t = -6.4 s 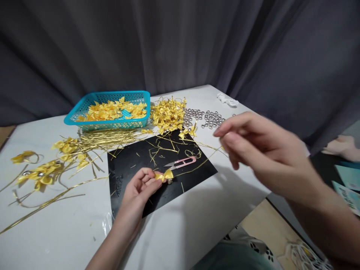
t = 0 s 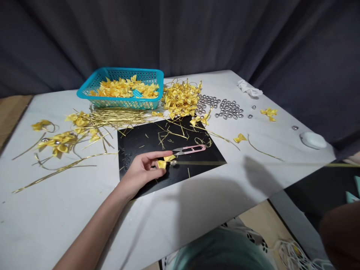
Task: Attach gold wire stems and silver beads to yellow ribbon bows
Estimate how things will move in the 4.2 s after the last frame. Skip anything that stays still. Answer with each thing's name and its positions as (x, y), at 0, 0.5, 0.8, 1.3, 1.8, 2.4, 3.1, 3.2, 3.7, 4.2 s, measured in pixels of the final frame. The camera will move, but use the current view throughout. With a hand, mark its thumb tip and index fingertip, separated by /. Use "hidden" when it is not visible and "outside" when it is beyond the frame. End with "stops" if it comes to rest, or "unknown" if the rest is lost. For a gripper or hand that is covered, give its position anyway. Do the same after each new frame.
yellow ribbon bow with silver bead: (166, 161) (168, 164) (170, 168) (168, 167) (168, 167) (169, 167) (170, 167) (170, 167) (173, 168) (168, 164)
long thin gold thread: hidden hidden hidden (204, 142) (203, 141) (203, 141) (203, 165) (202, 166) (200, 165) (198, 163)
left hand: (168, 172)/(172, 154) (169, 177)/(176, 158) (170, 181)/(178, 163) (169, 178)/(176, 162) (169, 177)/(176, 160) (169, 177)/(176, 160) (173, 178)/(176, 162) (173, 178)/(176, 162) (175, 177)/(179, 164) (169, 173)/(174, 157)

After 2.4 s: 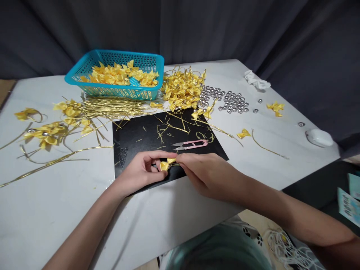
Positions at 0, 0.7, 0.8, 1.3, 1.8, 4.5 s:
yellow ribbon bow with silver bead: (168, 164) (170, 163) (169, 164) (172, 164) (167, 160) (173, 169)
long thin gold thread: (207, 137) (206, 162) (204, 163) (202, 162) (200, 160) hidden
left hand: (168, 173)/(176, 156) (172, 175)/(176, 157) (172, 176)/(176, 158) (174, 174)/(179, 160) (168, 170)/(174, 153) (172, 176)/(187, 165)
right hand: (185, 166)/(177, 168) (182, 176)/(177, 182) (181, 176)/(177, 183) (174, 174)/(174, 179) (178, 172)/(172, 171) unknown

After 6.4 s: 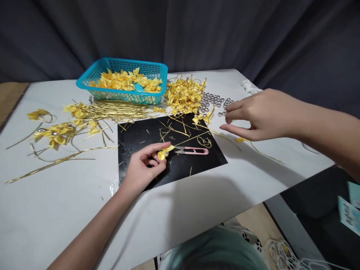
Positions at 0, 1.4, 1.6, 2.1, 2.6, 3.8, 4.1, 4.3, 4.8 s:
yellow ribbon bow with silver bead: (165, 153) (176, 165) (174, 162) (172, 161) (170, 159) (173, 158) stops
long thin gold thread: (196, 137) (187, 135) (185, 137) (188, 136) (188, 137) (187, 139) (183, 139) stops
left hand: (167, 160)/(171, 145) (174, 175)/(185, 160) (176, 173)/(183, 156) (170, 167)/(182, 154) (176, 167)/(179, 153) (175, 161)/(174, 145) (173, 156)/(173, 153) stops
right hand: (220, 125)/(238, 125) (193, 128)/(194, 126) (182, 159)/(181, 156) (169, 165)/(183, 165) (175, 158)/(179, 167) (175, 158)/(178, 164) stops

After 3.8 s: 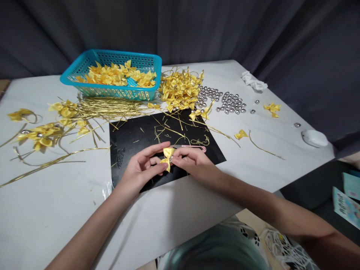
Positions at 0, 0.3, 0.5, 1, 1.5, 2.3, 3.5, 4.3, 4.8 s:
yellow ribbon bow with silver bead: (168, 158) (169, 154) (169, 155) (170, 156) (169, 153) (167, 156) (166, 153) (170, 158) (162, 152)
long thin gold thread: (183, 137) (178, 137) (178, 138) (177, 138) (176, 138) (173, 140) stops
left hand: (170, 162)/(169, 144) (168, 156)/(168, 153) (167, 155)/(166, 154) (167, 156)/(166, 152) (168, 154)/(165, 153) (164, 150)/(163, 156) (166, 154)/(161, 146) (168, 156)/(159, 152) (162, 150)/(153, 147)

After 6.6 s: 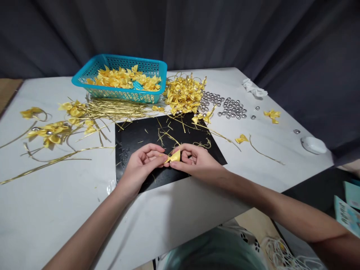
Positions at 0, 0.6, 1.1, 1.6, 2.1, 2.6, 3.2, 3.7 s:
yellow ribbon bow with silver bead: (172, 157) (158, 147) (146, 137) (142, 139) (163, 149) (160, 146) (162, 146) (170, 153)
long thin gold thread: (173, 140) (189, 140) (178, 164) (169, 172) (162, 171) (165, 154) (164, 162) (172, 172)
left hand: (169, 156)/(164, 152) (155, 146)/(149, 147) (143, 138)/(131, 139) (138, 138)/(123, 143) (159, 147)/(145, 146) (155, 144)/(141, 148) (156, 146)/(142, 148) (163, 150)/(150, 148)
right hand: (168, 166)/(172, 160) (227, 143)/(217, 138) (223, 180)/(229, 191) (221, 214)/(230, 230) (172, 156)/(169, 147) (162, 158)/(166, 162) (166, 169)/(172, 173) (162, 162)/(166, 161)

